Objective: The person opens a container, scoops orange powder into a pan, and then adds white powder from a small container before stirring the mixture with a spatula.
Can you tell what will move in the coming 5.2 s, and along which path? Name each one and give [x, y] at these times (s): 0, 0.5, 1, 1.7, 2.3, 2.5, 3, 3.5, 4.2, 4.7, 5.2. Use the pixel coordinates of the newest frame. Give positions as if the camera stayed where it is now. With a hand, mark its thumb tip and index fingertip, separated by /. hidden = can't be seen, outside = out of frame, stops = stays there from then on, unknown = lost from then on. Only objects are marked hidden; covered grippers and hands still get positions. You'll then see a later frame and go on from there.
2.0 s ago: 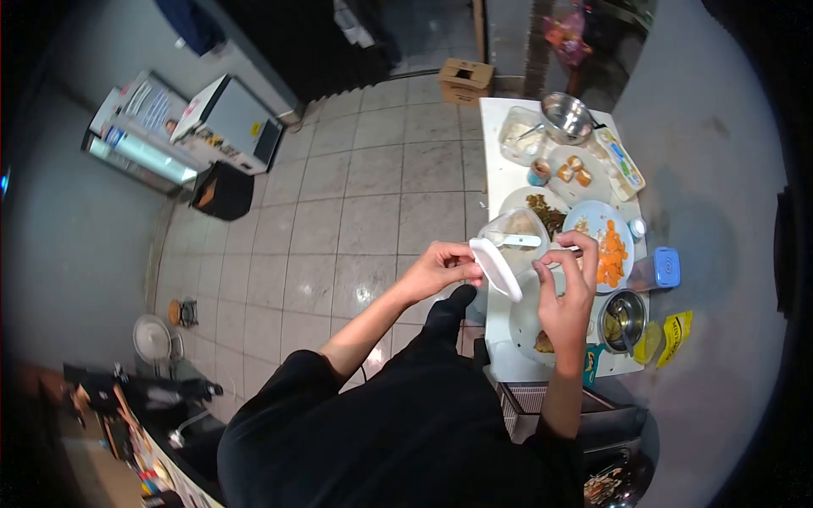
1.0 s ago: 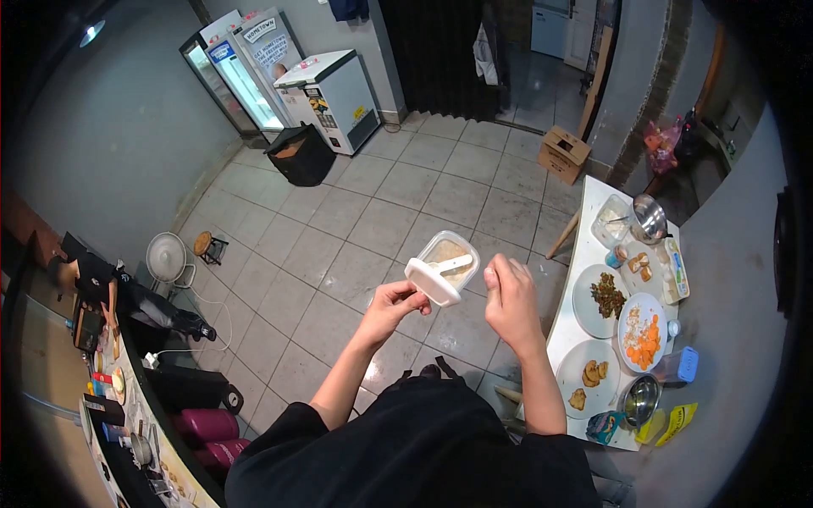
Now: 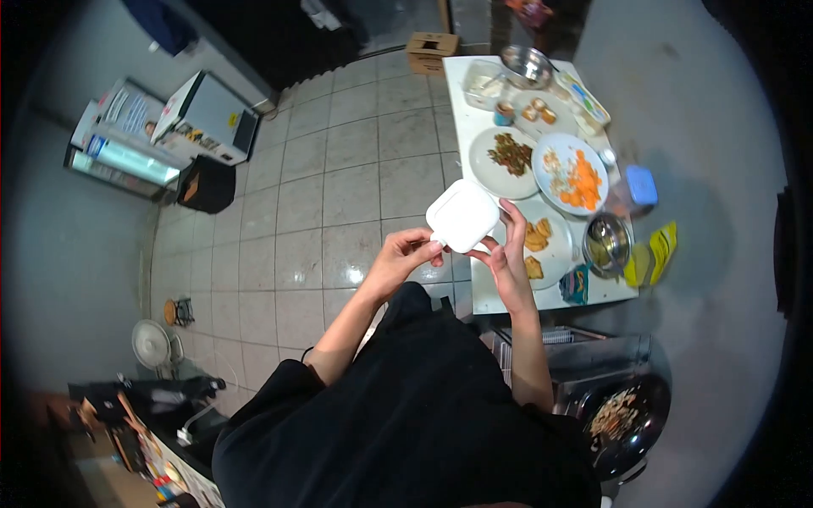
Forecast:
white lidded container of tan granules: [462, 216] [560, 169] [588, 115] [587, 127] [593, 129] [592, 129] hidden hidden hidden hidden hidden
left hand: [440, 246]/[445, 248] [541, 183]/[542, 185] [516, 135]/[519, 134] [508, 125]/[510, 131] [508, 122]/[508, 130] [509, 122]/[509, 128] [503, 126]/[503, 132] [503, 128]/[503, 134] [508, 134]/[509, 140] [509, 146]/[509, 152] [515, 115]/[517, 122]
right hand: [504, 248]/[506, 200] [572, 181]/[579, 180] [596, 113]/[599, 127] [597, 123]/[594, 132] [582, 131]/[582, 135] [580, 126]/[583, 128] [575, 113]/[575, 117] [582, 107]/[582, 112] [589, 124]/[583, 125] [584, 126]/[579, 127] [571, 115]/[563, 117]

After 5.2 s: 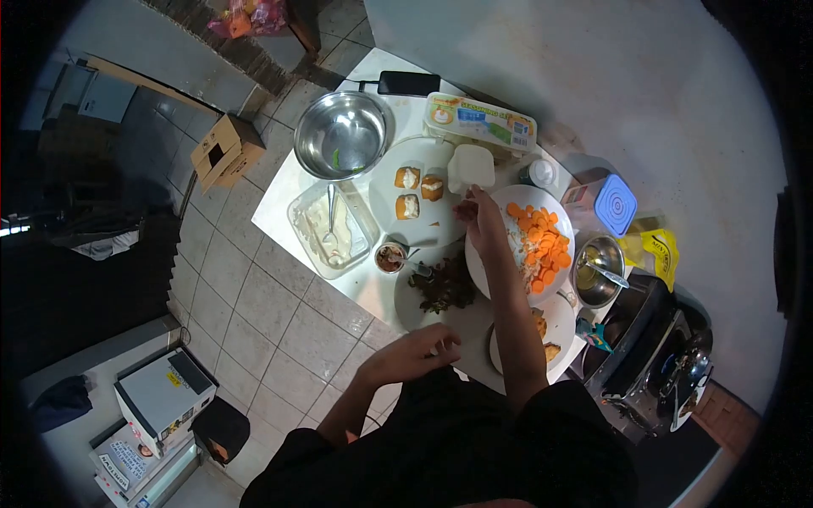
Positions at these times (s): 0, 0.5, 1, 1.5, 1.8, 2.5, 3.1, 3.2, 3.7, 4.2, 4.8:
white lidded container of white powder: [471, 169] [556, 308] [627, 410] [637, 441] [643, 447] [643, 447] [649, 446] [648, 446] [650, 448] hidden hidden
small white plastic spoon: hidden hidden [632, 399] [641, 433] [645, 441] [652, 457] [663, 455] [662, 455] [658, 455] [664, 444] [654, 454]
left hand: [456, 357]/[457, 343] [559, 341]/[521, 263] [609, 433]/[635, 376] [626, 459]/[645, 413] [627, 461]/[652, 428] [628, 460]/[653, 426] [632, 455]/[663, 427] stops
right hand: [475, 185]/[465, 194] [556, 344]/[534, 340] [605, 431]/[606, 422] [616, 464]/[628, 451] [662, 470]/[668, 468] [660, 456]/[662, 453] [666, 457]/[668, 453] [666, 456]/[667, 453] [664, 455]/[664, 452] [670, 444]/[667, 444] [660, 454]/[660, 450]

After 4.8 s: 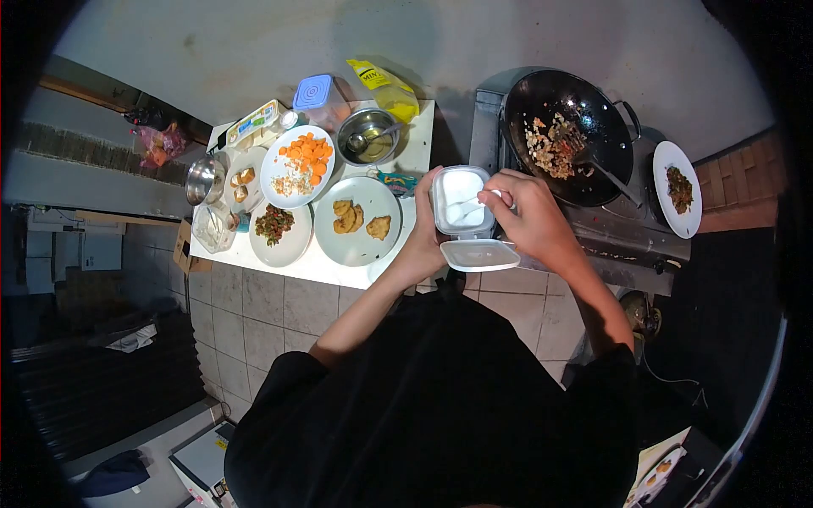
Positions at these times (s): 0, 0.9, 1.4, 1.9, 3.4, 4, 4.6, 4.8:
white lidded container of white powder: hidden hidden hidden [250, 206] [251, 139] stops
small white plastic spoon: [469, 204] [606, 116] [355, 192] hidden hidden hidden hidden hidden
right hand: [488, 198]/[492, 197] [618, 118]/[619, 119] [386, 204]/[372, 192] [252, 236]/[244, 190] [247, 132]/[260, 129] [249, 135]/[262, 128] [248, 136]/[260, 126] [247, 142]/[252, 138]

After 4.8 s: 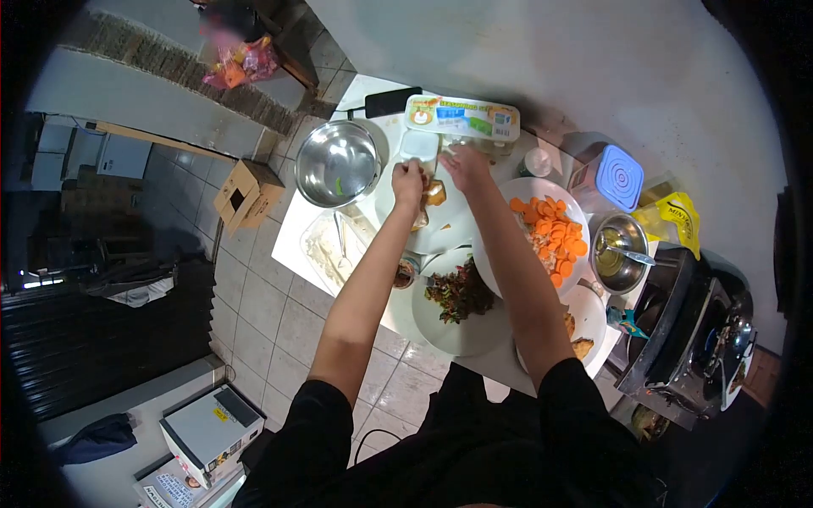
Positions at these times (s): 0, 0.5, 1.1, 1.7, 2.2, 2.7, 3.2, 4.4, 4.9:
white lidded container of cream powder: [419, 147] [461, 144] [681, 358] [725, 410] [730, 416] [732, 410] [732, 410] [730, 415] [724, 408]
small white plastic spoon: hidden hidden hidden [739, 420] [736, 419] [739, 402] [744, 408] [742, 411] [752, 389]
left hand: [414, 158]/[418, 167] [448, 164]/[448, 171] [672, 367]/[676, 358] [711, 423]/[717, 415] [717, 426]/[721, 424] [720, 420]/[724, 417] [718, 422]/[722, 419] [719, 424]/[724, 418] [712, 419]/[716, 414]
right hand: [449, 147]/[452, 140] [520, 170]/[516, 156] [705, 357]/[711, 344] [739, 423]/[743, 418] [738, 419]/[740, 417] [745, 401]/[743, 398] unknown

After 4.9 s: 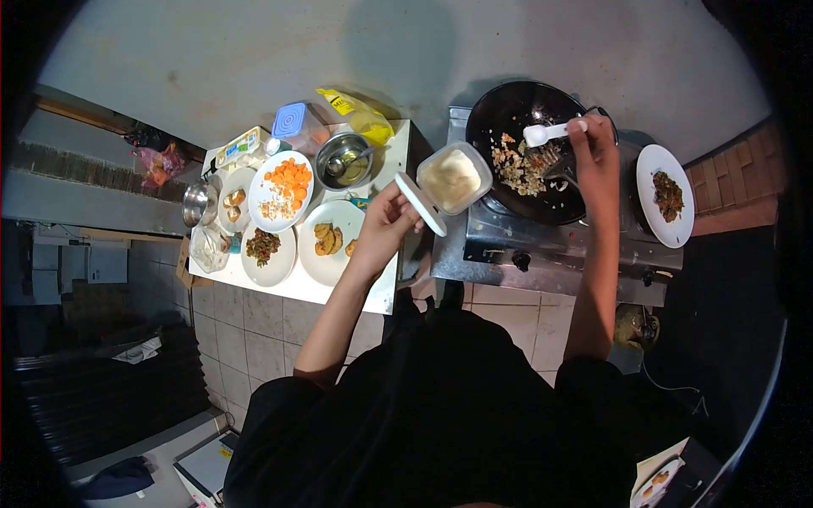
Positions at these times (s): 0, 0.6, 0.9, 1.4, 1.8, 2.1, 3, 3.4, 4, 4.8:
white lidded container of cream powder: [448, 182] [422, 183] [354, 190] [205, 196] [222, 176] [229, 178] [236, 170] hidden hidden hidden
small white plastic spoon: [550, 132] [509, 135] [364, 193] hidden hidden hidden hidden hidden hidden hidden
left hand: [423, 205]/[425, 195] [396, 211]/[398, 198] [329, 212]/[339, 213] [203, 203]/[209, 210] [217, 178]/[224, 184] [222, 179]/[229, 183] [234, 167]/[234, 172] [225, 243]/[226, 214] [291, 302]/[328, 273] [533, 497]/[532, 493]
right hand: [571, 124]/[569, 126] [533, 141]/[536, 133] [382, 193]/[363, 171] [259, 240]/[254, 227] [237, 250]/[234, 237] [233, 239]/[233, 228] [249, 247]/[252, 239] [223, 223]/[226, 215] [349, 319]/[350, 285] outside

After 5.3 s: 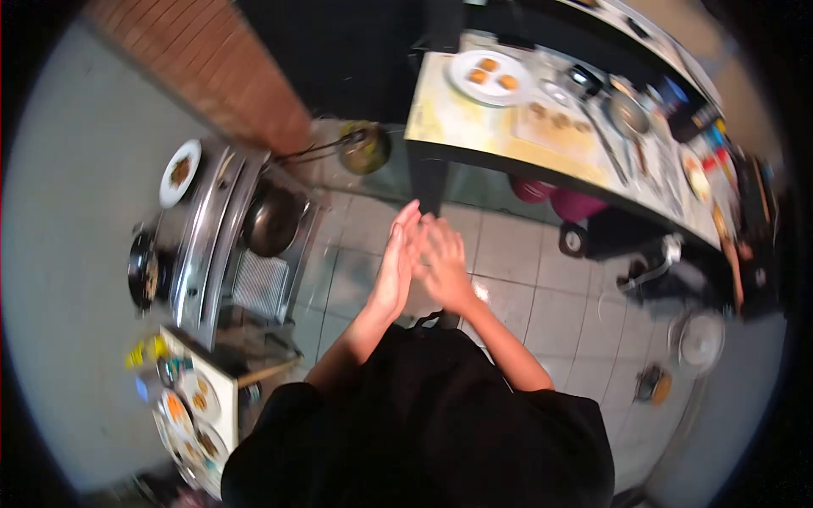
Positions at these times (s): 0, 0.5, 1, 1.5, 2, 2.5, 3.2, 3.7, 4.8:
slotted metal spatula: [152, 263] [152, 263] [152, 263] [147, 265] [140, 265] [146, 267] [148, 282] stops
left hand: [394, 230]/[417, 210] [259, 300]/[274, 292] [182, 353]/[188, 347] [149, 349]/[154, 345] [136, 322]/[137, 324] [139, 313]/[141, 318] stops
right hand: [427, 249]/[430, 232] [254, 288]/[245, 280] [158, 273]/[158, 267] [147, 252]/[146, 241] [132, 252]/[135, 250] [143, 262]/[145, 262] [143, 268]/[147, 269] stops

